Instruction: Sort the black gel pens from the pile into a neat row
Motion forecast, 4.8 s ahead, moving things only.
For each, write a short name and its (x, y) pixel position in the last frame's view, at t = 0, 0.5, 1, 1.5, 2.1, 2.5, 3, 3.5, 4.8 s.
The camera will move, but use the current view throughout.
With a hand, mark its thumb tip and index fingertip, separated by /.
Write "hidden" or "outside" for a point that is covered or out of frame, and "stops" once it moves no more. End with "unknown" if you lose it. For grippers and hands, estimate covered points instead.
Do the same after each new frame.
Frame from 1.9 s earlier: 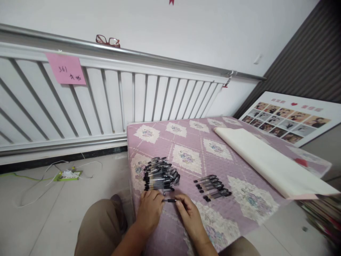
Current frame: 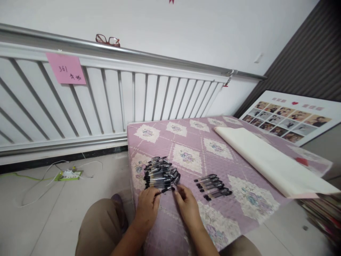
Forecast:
black gel pen: (160, 192) (160, 193) (163, 195) (165, 198) (166, 201) (166, 204) (176, 210) (230, 209) (222, 201)
black and clear pen cap: hidden (175, 190) (186, 194) (185, 196) (175, 201) (175, 204) (188, 207) (245, 210) (234, 198)
left hand: (157, 196)/(161, 194) (157, 196)/(161, 194) (160, 198)/(164, 196) (161, 200)/(165, 198) (163, 200)/(166, 201) (163, 202)/(166, 204) (172, 223)/(174, 206) (168, 215)/(170, 206) (157, 198)/(161, 193)
right hand: (176, 191)/(176, 186) (174, 193)/(172, 190) (189, 196)/(189, 193) (190, 196)/(189, 193) (178, 202)/(176, 200) (178, 204)/(176, 204) (191, 204)/(187, 201) (248, 205)/(244, 202) (241, 195)/(237, 194)

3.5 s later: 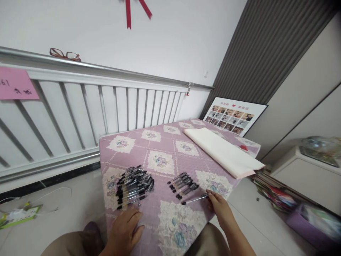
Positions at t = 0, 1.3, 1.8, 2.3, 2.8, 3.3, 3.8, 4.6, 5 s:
black gel pen: (195, 199) (191, 194) stops
black gel pen: (132, 203) (132, 203) (134, 198) (135, 199) (136, 205) (137, 205) (138, 208) stops
black and clear pen cap: (205, 196) (198, 189) (195, 189) (195, 189) (195, 189) (195, 189) (195, 189) hidden hidden
left hand: (140, 224)/(142, 214) (129, 209)/(134, 202) (129, 207)/(135, 199) (130, 207)/(135, 199) (133, 208)/(136, 203) (133, 209)/(136, 207) (135, 210)/(139, 206) (136, 211)/(140, 208) (136, 211)/(141, 209)
right hand: (207, 192)/(205, 190) (203, 185)/(201, 184) (147, 203)/(143, 205) (144, 206)/(141, 208) (153, 201)/(151, 200) (154, 200)/(154, 201) (151, 203)/(152, 202) (149, 207)/(149, 206) (149, 207)/(148, 206)

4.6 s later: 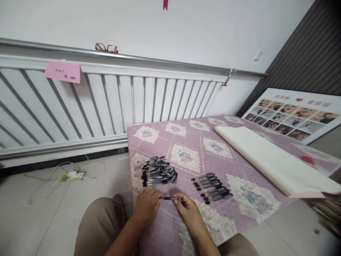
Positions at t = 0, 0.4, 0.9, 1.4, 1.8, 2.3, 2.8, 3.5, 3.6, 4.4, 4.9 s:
right hand: (173, 198)/(173, 197) (173, 198)/(172, 198) (173, 199)/(172, 198) (172, 198)/(171, 199) (172, 197)/(173, 205) (172, 199)/(172, 201) (172, 198)/(171, 203) (171, 199)/(171, 202) (171, 198)/(171, 204) (171, 198)/(172, 204) (171, 199)/(170, 200)

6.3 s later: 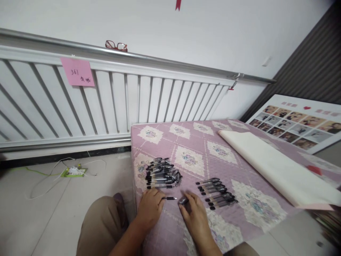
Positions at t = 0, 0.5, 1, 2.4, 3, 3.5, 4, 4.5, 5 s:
black gel pen: (164, 198) (164, 199) (167, 203) (170, 205) (191, 206) (231, 214) (226, 212) (226, 211) (229, 210)
black and clear pen cap: (183, 201) (187, 205) (182, 207) (182, 208) (208, 212) (245, 215) (238, 211) (238, 209) (239, 207)
left hand: (163, 199)/(166, 198) (163, 200)/(166, 199) (165, 204)/(168, 203) (166, 206)/(168, 207) (162, 201)/(164, 194) (165, 202)/(165, 197) (166, 203)/(164, 198) (165, 201)/(164, 195) (163, 197)/(164, 187)
right hand: (182, 203)/(183, 191) (186, 205)/(185, 201) (183, 208)/(180, 206) (182, 209)/(178, 207) (208, 212)/(203, 208) (248, 211)/(243, 205) (246, 208)/(243, 204) (244, 205)/(240, 201) (193, 200)/(186, 196)

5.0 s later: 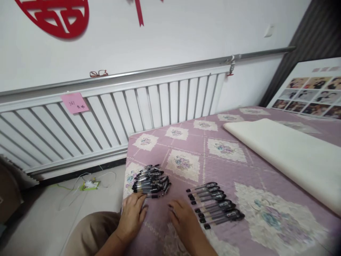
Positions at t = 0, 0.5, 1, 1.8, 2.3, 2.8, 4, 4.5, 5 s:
black gel pen: (147, 196) (147, 200) (147, 205) (149, 210) stops
left hand: (145, 206)/(147, 196) (146, 206)/(148, 196) (145, 207)/(148, 204) (147, 212)/(151, 208) stops
right hand: (173, 209)/(167, 205) (164, 202)/(158, 198) (167, 200)/(163, 199) (169, 211)/(164, 205) (168, 209)/(166, 210) (165, 211)/(163, 213) (163, 210)/(159, 210) (160, 210)/(159, 212) (160, 211)/(158, 210)

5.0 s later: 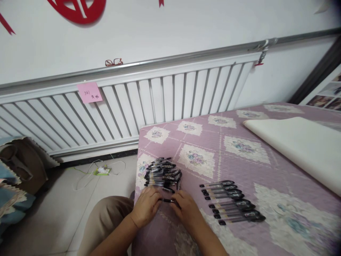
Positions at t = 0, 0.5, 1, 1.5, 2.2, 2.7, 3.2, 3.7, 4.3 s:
black and clear pen cap: (168, 190) (168, 190) (168, 190) (168, 190) (168, 190) (168, 189) (169, 192) (182, 192) (182, 199)
right hand: (173, 202)/(171, 201) (174, 203)/(171, 201) (173, 202)/(171, 201) (173, 203)/(171, 201) (176, 196)/(174, 198) (168, 201)/(167, 196) (168, 199)/(167, 198) (181, 194)/(178, 191) (185, 203)/(178, 199)

